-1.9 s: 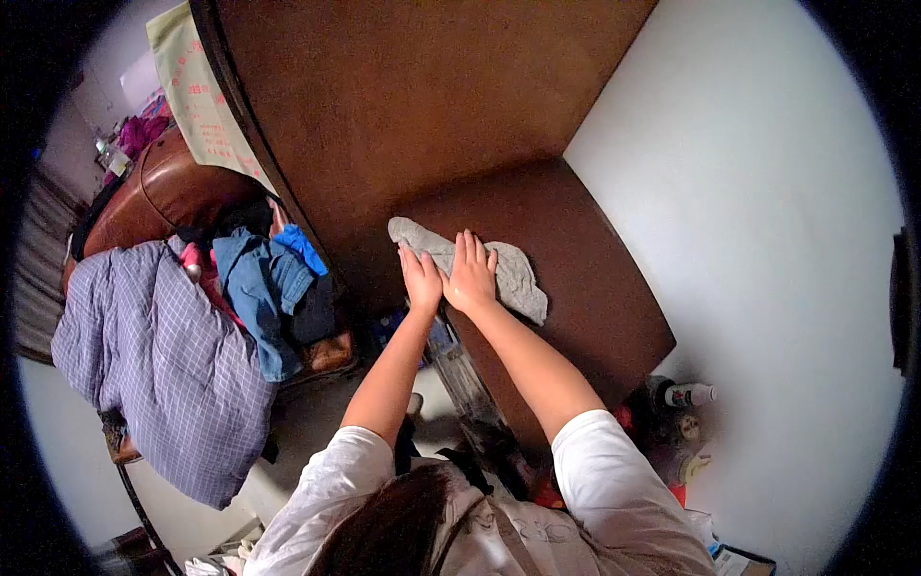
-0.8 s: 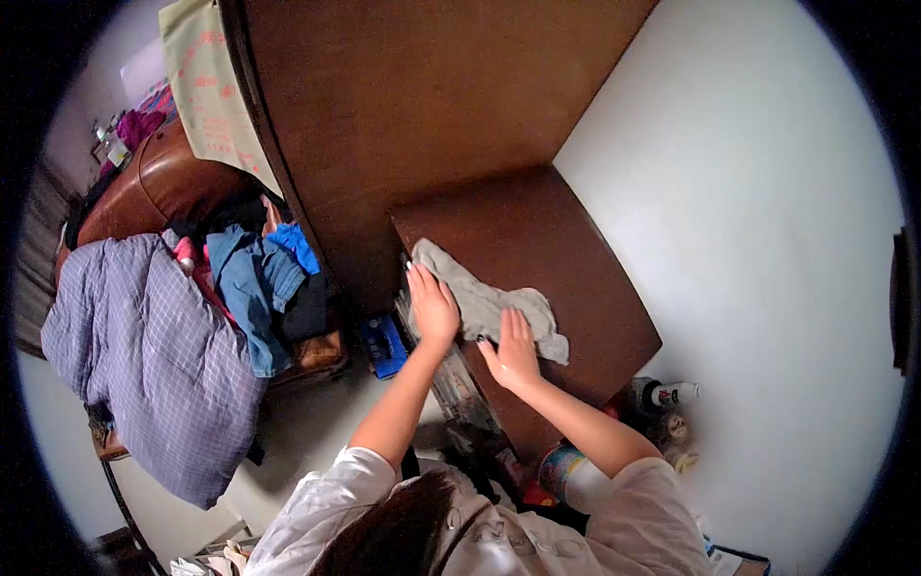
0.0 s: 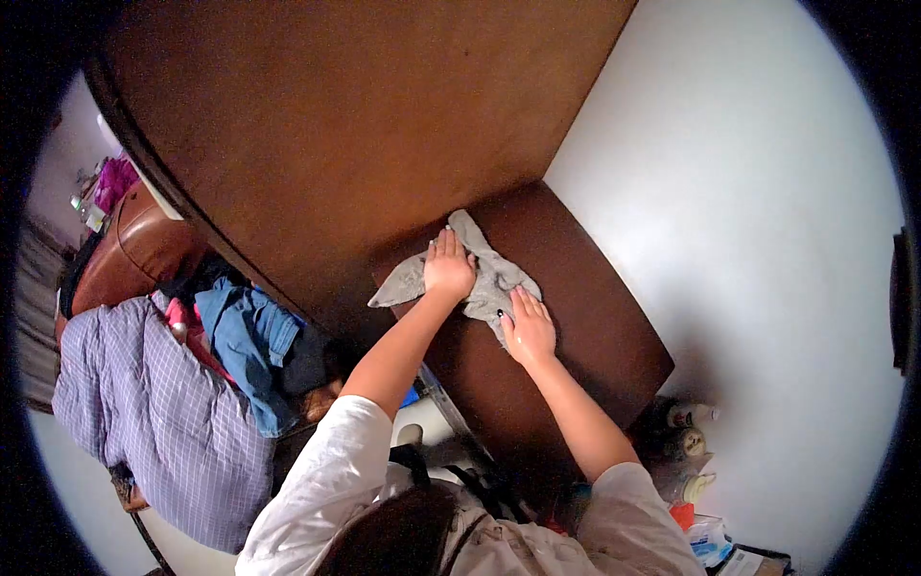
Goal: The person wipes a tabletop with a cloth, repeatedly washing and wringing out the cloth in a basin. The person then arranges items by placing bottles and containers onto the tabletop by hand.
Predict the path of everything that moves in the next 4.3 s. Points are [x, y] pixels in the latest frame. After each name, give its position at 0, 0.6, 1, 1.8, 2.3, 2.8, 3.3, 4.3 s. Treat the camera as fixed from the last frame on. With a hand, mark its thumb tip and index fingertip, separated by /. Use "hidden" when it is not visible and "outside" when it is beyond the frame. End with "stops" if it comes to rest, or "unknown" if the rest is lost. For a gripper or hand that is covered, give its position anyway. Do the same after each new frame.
grey cleaning cloth: [482, 276] [593, 338] [574, 332] [478, 242] [398, 292] [522, 323] [575, 400] [419, 287]
left hand: [471, 256]/[453, 234] [596, 327]/[584, 299] [500, 355]/[493, 318] [472, 357]/[470, 333] [389, 415]/[376, 394] [413, 435]/[407, 414] unknown
right hand: [503, 317]/[515, 291] [610, 370]/[629, 354] [593, 321]/[626, 336] [466, 229]/[486, 208] [380, 305]/[368, 287] [566, 299]/[555, 276] [550, 420]/[568, 374] [393, 311]/[399, 276]

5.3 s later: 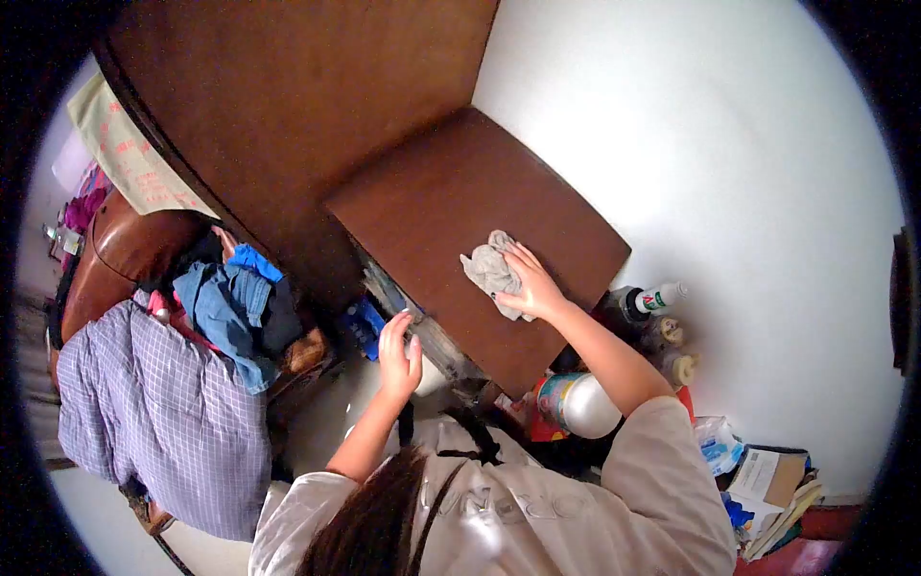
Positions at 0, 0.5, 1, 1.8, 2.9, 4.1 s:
grey cleaning cloth: [497, 272] [395, 218] [331, 204] [459, 335] [455, 292] [622, 252]
left hand: [415, 338]/[408, 318] [376, 350]/[368, 333] [344, 343]/[341, 331] [384, 311]/[388, 302] [396, 330]/[400, 320] [420, 373]/[419, 355]
right hand: [500, 297]/[507, 253] [389, 234]/[394, 198] [319, 223]/[316, 209] [449, 372]/[451, 334] [439, 302]/[453, 274] [631, 237]/[642, 238]

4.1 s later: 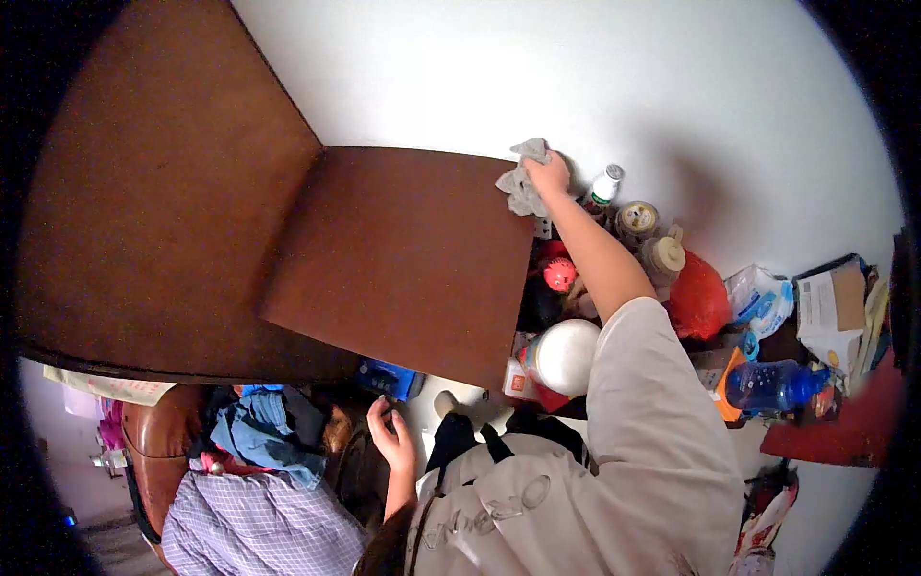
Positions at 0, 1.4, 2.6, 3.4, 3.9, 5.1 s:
grey cleaning cloth: [527, 180] [541, 281] [533, 257] [508, 173] [413, 284] [388, 308]
left hand: [395, 414]/[384, 400] [430, 363]/[429, 348] [461, 340]/[455, 324] [463, 346]/[461, 337] [449, 364]/[445, 352] [356, 369]/[348, 355]
right hand: [524, 160]/[540, 152] [522, 266]/[539, 252] [524, 226]/[519, 238] [500, 177]/[505, 151] [402, 283]/[399, 272] [396, 333]/[385, 315]

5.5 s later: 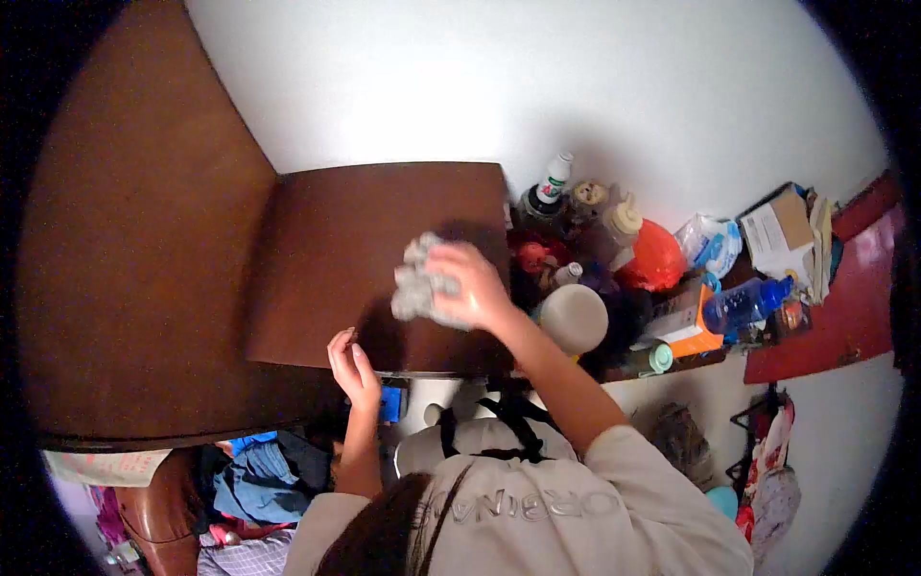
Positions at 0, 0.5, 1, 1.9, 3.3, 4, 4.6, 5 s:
grey cleaning cloth: [426, 284] [424, 346] [429, 269] [478, 403] [687, 524] [663, 520] [652, 520] [645, 525]
left hand: [356, 346]/[350, 332] [372, 356]/[373, 343] [321, 394]/[328, 384] [418, 357]/[429, 351] [728, 499]/[734, 502] [716, 503]/[718, 508] stops
right hand: [437, 295]/[429, 269] [427, 378]/[417, 364] [424, 272]/[429, 248] [496, 412]/[472, 388] [687, 529]/[684, 538] [664, 518]/[666, 523] [651, 513]/[651, 519] [644, 513]/[649, 522]

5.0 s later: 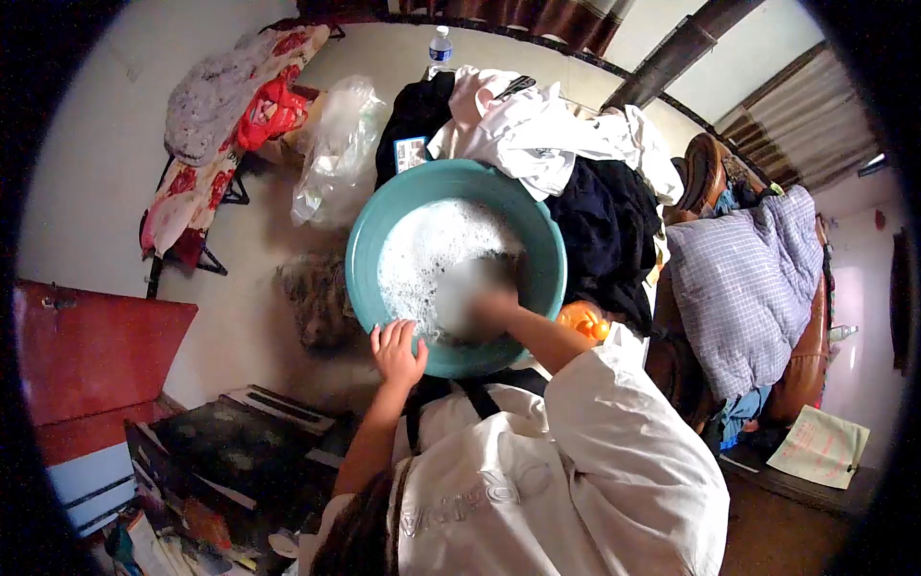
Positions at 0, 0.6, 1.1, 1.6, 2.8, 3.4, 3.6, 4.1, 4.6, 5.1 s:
grey cleaning cloth: [475, 295] [477, 294] [479, 298] [490, 294] [451, 320] [458, 318] [476, 313] [430, 293] [456, 279] [460, 287]
left hand: [421, 340]/[413, 323] [420, 341]/[412, 325] [419, 341]/[411, 324] [419, 341]/[412, 325] [419, 342]/[413, 325] [420, 340]/[413, 325] [421, 340]/[414, 324] [414, 306]/[425, 308] [434, 260]/[442, 250] [453, 278]/[446, 261]
right hand: [475, 317]/[466, 295] [480, 326]/[481, 302] [472, 334]/[470, 308] [479, 323]/[476, 305] [451, 340]/[443, 318] [454, 341]/[451, 318] [465, 335]/[460, 315] [430, 287]/[426, 284] [467, 253]/[456, 249] [468, 262]/[455, 262]

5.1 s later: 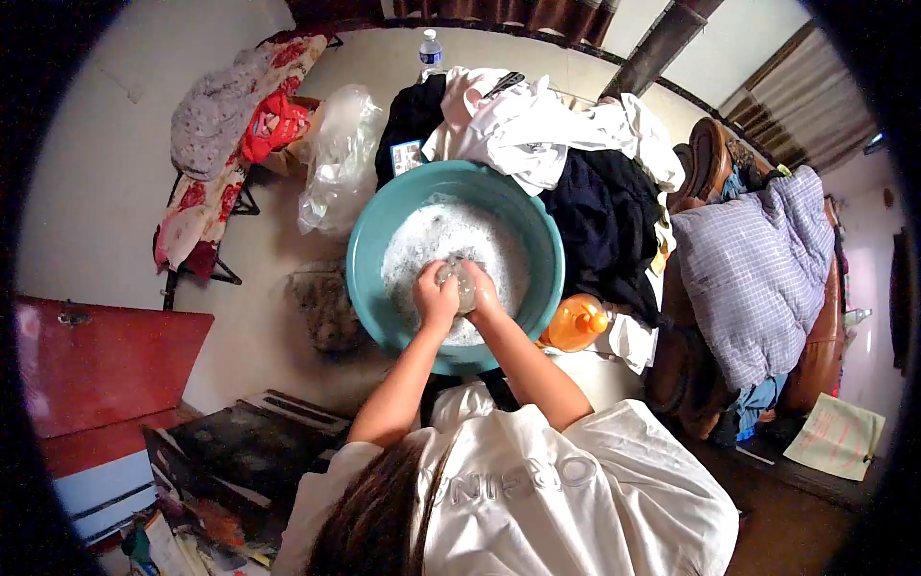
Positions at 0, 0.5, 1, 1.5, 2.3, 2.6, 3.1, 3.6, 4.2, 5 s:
grey cleaning cloth: [456, 285] [445, 292] [433, 276] [439, 283] [588, 322] [669, 429] [688, 529] outside [670, 575] outside
left hand: [448, 277]/[441, 261] [426, 278]/[414, 267] [433, 277]/[415, 256] [442, 282]/[435, 266] [566, 343]/[569, 284] [652, 427]/[674, 395] [697, 513]/[702, 510] [696, 557]/[699, 563] [663, 569]/outside outside
right hand: [463, 261]/[451, 261] [454, 264]/[450, 261] [450, 256]/[442, 257] [451, 258]/[436, 261] [606, 338]/[616, 307] [670, 458]/[679, 440] [684, 535]/[669, 552] outside outside outside

